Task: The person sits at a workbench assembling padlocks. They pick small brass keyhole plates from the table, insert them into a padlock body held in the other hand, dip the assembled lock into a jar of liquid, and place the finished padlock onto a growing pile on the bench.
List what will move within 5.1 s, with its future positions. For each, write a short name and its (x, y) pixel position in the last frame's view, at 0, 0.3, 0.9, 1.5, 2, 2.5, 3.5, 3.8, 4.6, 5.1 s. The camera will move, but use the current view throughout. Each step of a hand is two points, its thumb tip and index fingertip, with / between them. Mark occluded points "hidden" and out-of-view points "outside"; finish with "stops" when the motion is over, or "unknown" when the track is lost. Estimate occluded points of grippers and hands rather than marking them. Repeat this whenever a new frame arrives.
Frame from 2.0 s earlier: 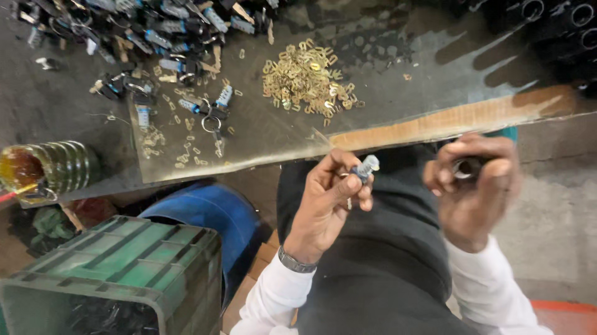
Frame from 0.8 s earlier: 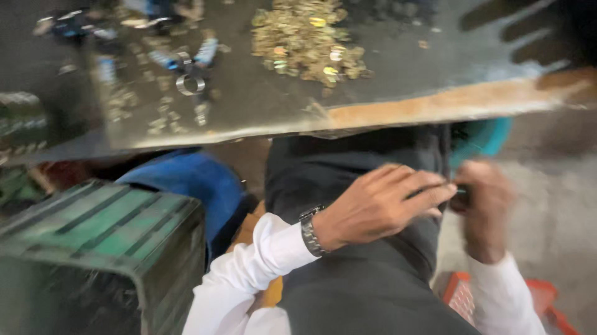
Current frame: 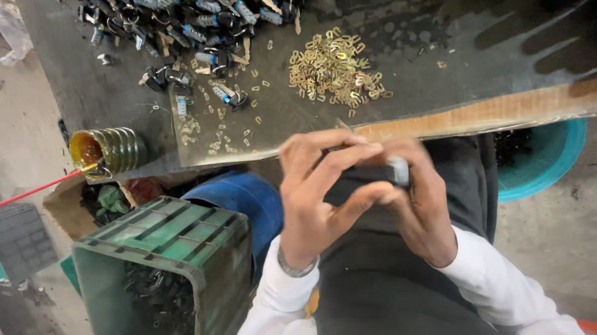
silver and blue lock cylinder with keys: (394, 171) (418, 188) (387, 176) (375, 172) (363, 166) (372, 167) (372, 187) (356, 187) (370, 147) (398, 167)
black tubular lock housing: hidden hidden hidden hidden hidden hidden hidden hidden (479, 145) (460, 181)
small U-shaped brass plate: (352, 114) (355, 110) (353, 135) (350, 160) (345, 156) (353, 155) hidden hidden hidden hidden
left hand: (374, 173)/(351, 146) (367, 150)/(352, 112) (335, 162)/(332, 155) (347, 162)/(345, 155) (339, 162)/(340, 155) (349, 162)/(344, 150) (365, 190)/(365, 172) (361, 191)/(356, 174) (356, 160)/(377, 138) (387, 183)/(383, 170)
right hand: (381, 188)/(387, 163) (406, 193)/(401, 188) (392, 183)/(371, 175) (394, 171)/(384, 174) (382, 163)/(375, 167) (390, 165)/(383, 167) (388, 190)/(390, 181) (542, 80)/(565, 78) (495, 162)/(489, 131) (480, 169)/(471, 164)

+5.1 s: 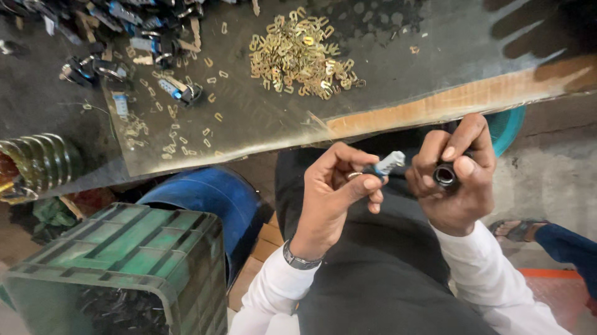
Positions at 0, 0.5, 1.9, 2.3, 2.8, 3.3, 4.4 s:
silver and blue lock cylinder with keys: (386, 165) (404, 183) hidden hidden hidden hidden hidden
silver and blue lock cylinder with keys: (176, 90) (176, 90) (216, 99) (383, 167) (392, 172) hidden (368, 166)
small U-shaped brass plate: hidden hidden hidden hidden hidden (303, 102) (340, 165)
left hand: (374, 180)/(368, 167) (389, 192)/(381, 184) (234, 105)/(213, 85) (375, 190)/(366, 172) (351, 172)/(328, 152) (321, 132)/(297, 99) (330, 167)/(327, 160)
right hand: (467, 162)/(455, 156) (449, 161)/(450, 165) (431, 165)/(428, 161) (381, 173)/(362, 153) (400, 175)/(400, 166) (387, 144)/(391, 134) (369, 175)/(366, 162)

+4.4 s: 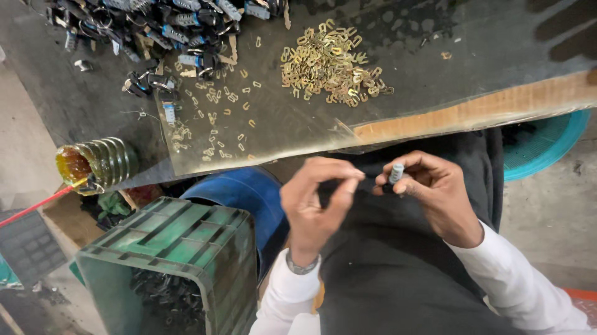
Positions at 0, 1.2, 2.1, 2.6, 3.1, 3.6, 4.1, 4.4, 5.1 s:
silver and blue lock cylinder with keys: (396, 175) (394, 171) (364, 187) (355, 162) (397, 173) (426, 184) (474, 193) hidden hidden
black tubular lock housing: hidden hidden hidden (560, 82) (462, 166) (463, 179) (505, 186) hidden hidden
small U-shaped brass plate: (362, 176) (387, 171) hidden hidden hidden hidden hidden hidden hidden
left hand: (352, 177)/(349, 171) (383, 175)/(377, 166) (374, 191)/(375, 177) (348, 173)/(366, 147) (385, 185)/(379, 173) (409, 185)/(405, 187) (454, 217)/(473, 189) (246, 81)/(239, 59) (265, 98)/(252, 84)
right hand: (395, 185)/(393, 171) (403, 176)/(397, 170) (552, 7)/outside (556, 93)/(544, 72) (501, 148)/(486, 150) (462, 154)/(464, 168) (517, 161)/(510, 178) (565, 140)/(560, 135) (420, 193)/(420, 179)

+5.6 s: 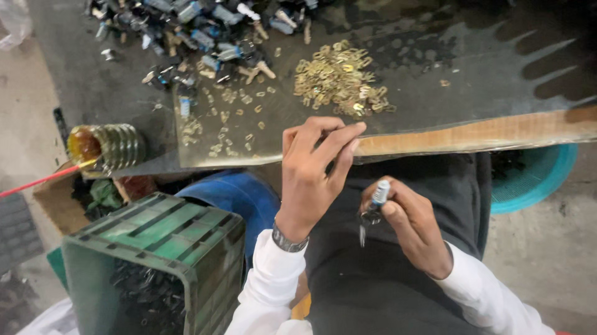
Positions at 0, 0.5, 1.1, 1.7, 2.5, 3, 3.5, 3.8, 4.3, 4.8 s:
silver and blue lock cylinder with keys: (378, 197) (426, 186) (422, 183) (404, 183) (391, 187) (360, 206) (372, 202) (380, 206) (395, 171) (422, 207)
black tubular lock housing: hidden hidden hidden hidden hidden outside outside outside outside (456, 207)
small U-shaped brass plate: hidden (388, 105) (381, 164) (383, 176) (384, 178) hidden hidden hidden hidden hidden
left hand: (359, 142)/(361, 124) (403, 154)/(391, 108) (378, 168)/(377, 160) (375, 181)/(373, 170) (379, 184)/(377, 173) (366, 215)/(369, 195) (379, 211)/(380, 196) (386, 215)/(391, 197) (384, 180)/(407, 162) (402, 211)/(403, 199)
right hand: (385, 201)/(371, 205) (430, 197)/(411, 178) (426, 188)/(419, 177) (419, 181)/(397, 177) (402, 191)/(393, 191) (520, 177)/(530, 174) outside outside outside (494, 199)/(489, 201)

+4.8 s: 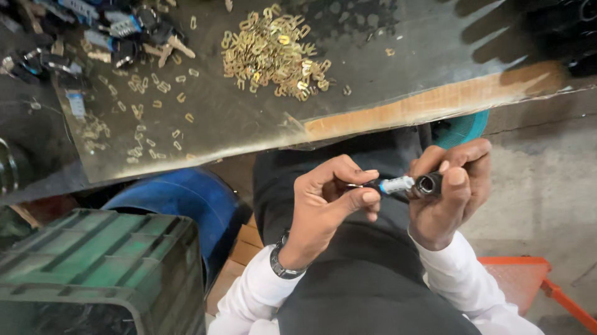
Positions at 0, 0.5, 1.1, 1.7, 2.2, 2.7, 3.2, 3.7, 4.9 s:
black tubular lock housing: (430, 184) (411, 193) hidden hidden hidden hidden hidden hidden hidden
silver and blue lock cylinder with keys: hidden hidden hidden (224, 25) (286, 113) (390, 174) (395, 154) (400, 153) (398, 157)
left hand: (371, 193)/(370, 180) (380, 195)/(384, 192) (255, 99)/(248, 79) (227, 32)/outside (283, 123)/(274, 104) (345, 101)/(348, 62) (366, 98)/(378, 63) (354, 113)/(382, 73) (343, 143)/(359, 129)
right hand: (460, 169)/(451, 170) (418, 164)/(420, 176) (487, 135)/(490, 130) (398, 151)/(396, 151) (377, 176)/(371, 165) (378, 174)/(366, 169) (395, 160)/(376, 147) (409, 159)/(379, 152) (403, 167)/(391, 153)

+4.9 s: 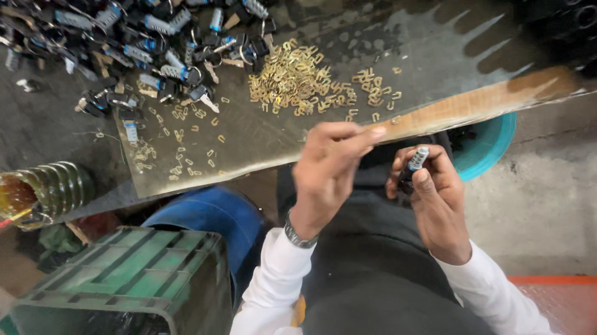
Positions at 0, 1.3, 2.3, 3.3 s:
silver and blue lock cylinder with keys: (417, 162) (416, 173) (416, 161) (391, 175)
small U-shaped brass plate: (381, 131) (393, 164) (423, 141) (386, 166)
left hand: (363, 150)/(376, 136) (383, 160)/(387, 156) (414, 150)/(417, 140) (380, 177)/(379, 166)
right hand: (423, 170)/(411, 158) (431, 178)/(411, 169) (430, 166)/(419, 160) (400, 181)/(393, 177)

